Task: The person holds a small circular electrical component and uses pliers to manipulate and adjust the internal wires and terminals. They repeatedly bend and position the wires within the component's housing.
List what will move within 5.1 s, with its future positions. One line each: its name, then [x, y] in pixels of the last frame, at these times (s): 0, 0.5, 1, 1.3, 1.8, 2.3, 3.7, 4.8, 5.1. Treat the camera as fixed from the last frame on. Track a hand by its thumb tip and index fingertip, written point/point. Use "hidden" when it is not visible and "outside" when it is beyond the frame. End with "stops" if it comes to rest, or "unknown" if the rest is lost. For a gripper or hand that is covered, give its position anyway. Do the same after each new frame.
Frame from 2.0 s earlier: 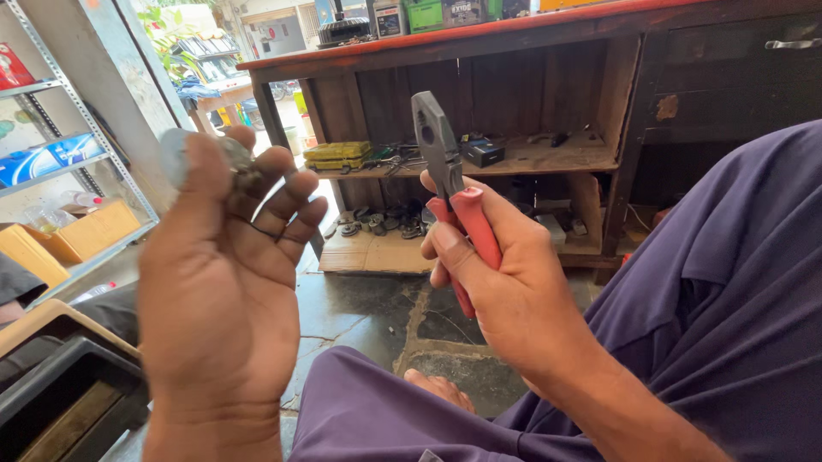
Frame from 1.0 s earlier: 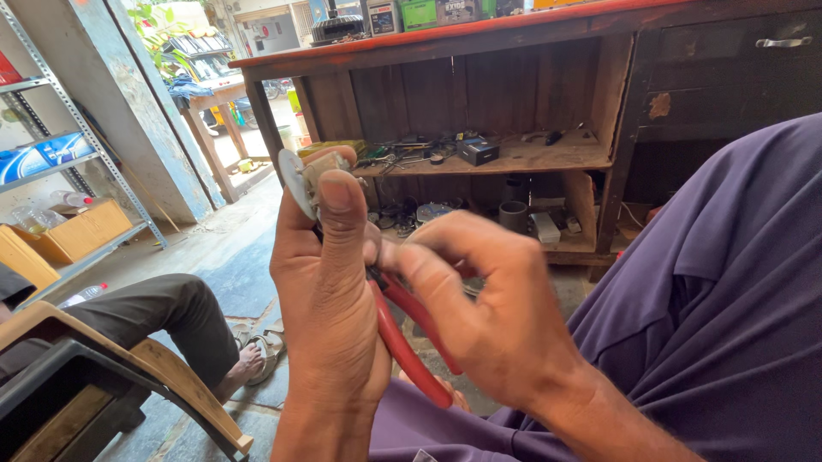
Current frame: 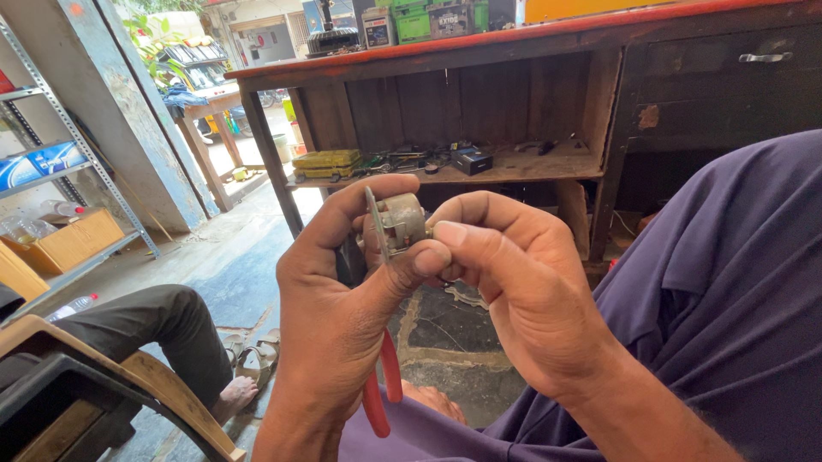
red-handled pliers: [370, 327] [387, 333] [390, 330] [395, 337] [397, 328] [382, 322] [379, 330] [381, 344] [377, 361]
small round battery gauge with wire: [396, 223] [408, 226] [407, 228] [418, 226] [435, 222] [396, 213] [403, 221] [397, 214] [408, 207]
left hand: [442, 251]/[410, 190] [451, 253]/[423, 193] [449, 257]/[418, 197] [464, 255]/[430, 195] [472, 250]/[430, 186] [437, 236]/[397, 190] [449, 248]/[405, 203] [435, 239]/[407, 208] [447, 260]/[414, 200]
right hand: [457, 222]/[429, 232] [458, 209]/[419, 250] [455, 219]/[415, 236] [468, 213]/[415, 241] [486, 203]/[443, 242] [464, 219]/[437, 218] [468, 216]/[443, 221] [450, 224]/[427, 214] [468, 207]/[439, 209]

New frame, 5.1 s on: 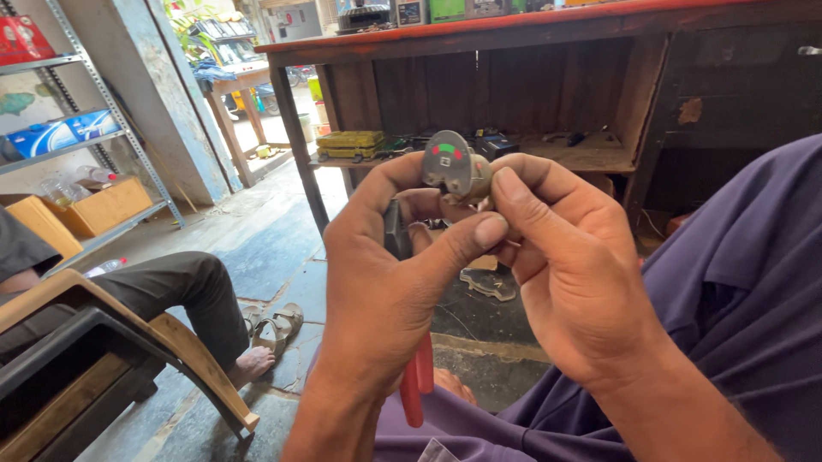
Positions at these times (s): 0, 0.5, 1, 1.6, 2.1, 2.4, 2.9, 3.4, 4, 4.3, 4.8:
red-handled pliers: [411, 321] [394, 317] [379, 305] [369, 238] [351, 234] [358, 235] [389, 244] [386, 246] [384, 264] [387, 252] [383, 286]
small round battery gauge with wire: [455, 167] [435, 169] [406, 159] [430, 163] [402, 155] [412, 158] [459, 174] [461, 179] [462, 160] [470, 174] [423, 144]
left hand: [493, 222]/[459, 162] [471, 203]/[437, 164] [441, 189]/[403, 148] [454, 196]/[415, 160] [430, 189]/[389, 165] [438, 191]/[397, 172] [471, 205]/[433, 178] [474, 217]/[447, 159] [474, 200]/[442, 136] [481, 208]/[454, 152] [449, 184]/[404, 134]
right hand: [517, 172]/[485, 173] [499, 184]/[471, 177] [505, 184]/[447, 204] [469, 205]/[458, 259] [451, 215]/[435, 220] [460, 208]/[440, 239] [486, 210]/[474, 257] [466, 215]/[454, 240] [488, 228]/[462, 237] [477, 207]/[472, 258] [455, 225]/[440, 224]

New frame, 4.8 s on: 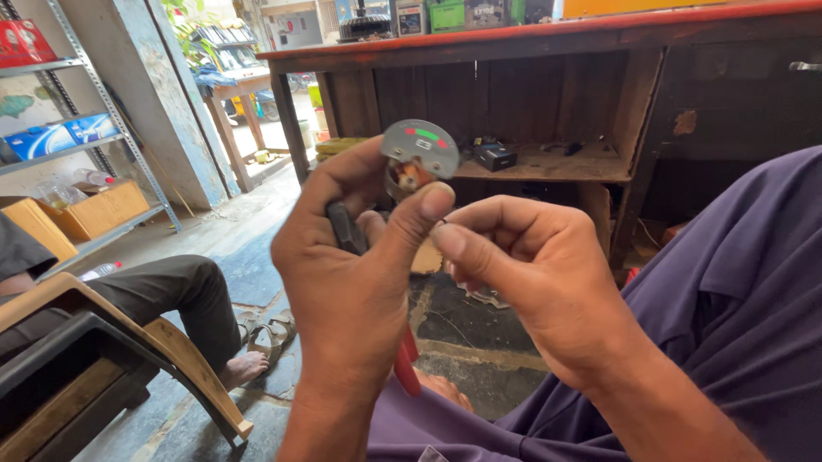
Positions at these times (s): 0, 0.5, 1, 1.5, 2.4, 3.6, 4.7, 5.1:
red-handled pliers: [379, 295] [380, 305] [374, 298] [360, 298] [391, 310] [409, 315] [422, 313] [421, 314]
small round battery gauge with wire: [417, 158] [403, 162] [379, 161] [360, 162] [398, 171] [448, 182] [463, 192] [459, 189]
left hand: [443, 196]/[400, 148] [426, 190]/[390, 156] [404, 179]/[365, 155] [379, 176]/[350, 166] [426, 190]/[387, 172] [470, 215]/[426, 155] [488, 218]/[438, 157] [485, 215]/[433, 155]
right hand: [450, 235]/[435, 235] [422, 263]/[423, 258] [410, 282]/[409, 272] [432, 240]/[435, 222] [456, 234]/[458, 234] [496, 192]/[485, 177] [509, 173]/[476, 196] [516, 183]/[489, 189]

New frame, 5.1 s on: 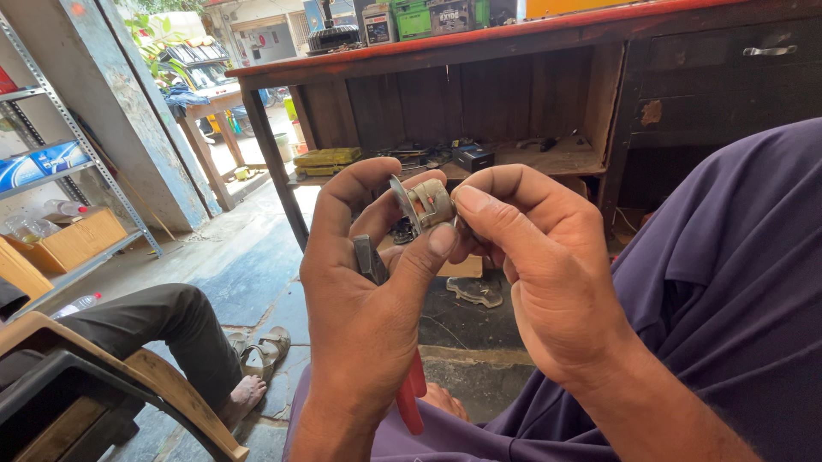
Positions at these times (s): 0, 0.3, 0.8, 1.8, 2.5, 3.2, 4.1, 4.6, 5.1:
red-handled pliers: [393, 331] [394, 333] [393, 330] [386, 328] [395, 334] [397, 335] [368, 306] [410, 253] [416, 241]
small round battery gauge with wire: [423, 203] [427, 204] [425, 201] [423, 198] [437, 203] [433, 206] [325, 159] [272, 179] [287, 183]
left hand: [449, 227]/[395, 170] [455, 230]/[402, 170] [453, 227]/[397, 170] [451, 229]/[397, 164] [460, 232]/[410, 174] [459, 232]/[409, 172] [346, 175]/[315, 133] [232, 200]/[270, 170] [265, 198]/[282, 157]
right hand: [478, 194]/[453, 201] [479, 185]/[443, 208] [484, 195]/[456, 198] [474, 192]/[449, 193] [489, 179]/[451, 204] [477, 187]/[450, 216] [376, 401]/[351, 262] [430, 251]/[394, 251] [395, 264]/[377, 223]

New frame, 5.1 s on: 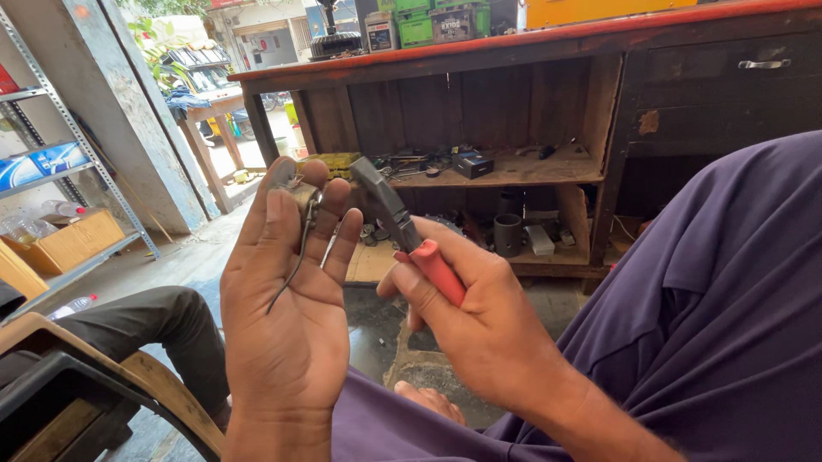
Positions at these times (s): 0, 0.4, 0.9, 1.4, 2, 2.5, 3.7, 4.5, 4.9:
red-handled pliers: [419, 250] [416, 257] [422, 254] [414, 270] [427, 263] [420, 273] [431, 256] [421, 288] [437, 277]
small round battery gauge with wire: [293, 193] [305, 191] [310, 191] [312, 190] [322, 201] [316, 201] [325, 190] [324, 192] [336, 199]
left hand: [271, 208]/[288, 167] [284, 203]/[294, 161] [301, 201]/[301, 163] [302, 200]/[305, 156] [339, 225]/[314, 172] [325, 227]/[312, 167] [315, 208]/[318, 163] [312, 213]/[322, 157] [333, 226]/[329, 162]
right hand: [397, 274]/[380, 233] [429, 270]/[396, 201] [430, 262]/[402, 197] [399, 290]/[390, 265] [423, 269]/[409, 228] [405, 290]/[400, 267] [449, 270]/[417, 206] [385, 311]/[371, 289] [438, 290]/[422, 232]

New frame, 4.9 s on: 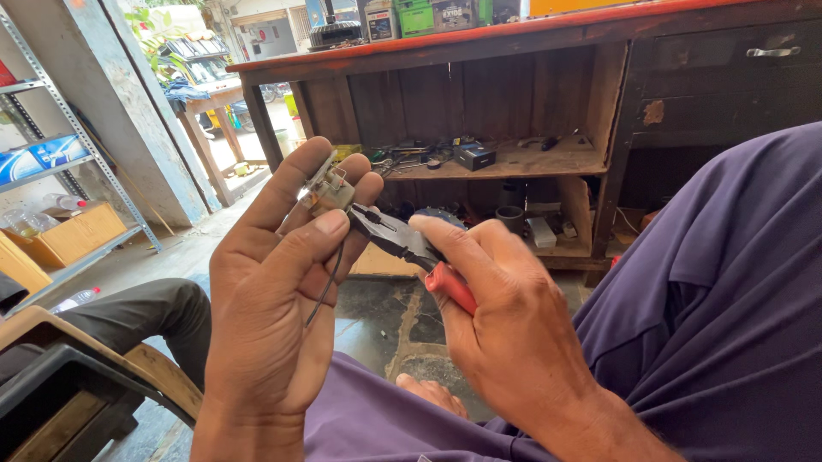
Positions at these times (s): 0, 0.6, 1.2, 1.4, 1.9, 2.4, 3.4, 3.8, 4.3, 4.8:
red-handled pliers: [434, 266] [439, 258] [439, 275] [435, 278] [429, 274] [442, 257] [441, 275] [435, 275] [438, 258] [444, 252]
left hand: [326, 214]/[321, 149] [330, 210]/[319, 148] [344, 219]/[326, 148] [343, 216]/[327, 149] [304, 197]/[319, 150] [324, 191]/[321, 147] [322, 196]/[309, 141] [322, 196]/[323, 151] [332, 209]/[334, 157] [332, 215]/[334, 157]
right hand: [435, 278]/[419, 220] [435, 269]/[423, 205] [427, 285]/[409, 243] [403, 296]/[406, 274] [403, 288]/[399, 241] [427, 271]/[426, 200] [403, 296]/[408, 277] [397, 291]/[406, 249] [432, 277]/[422, 199] [437, 267]/[427, 190]

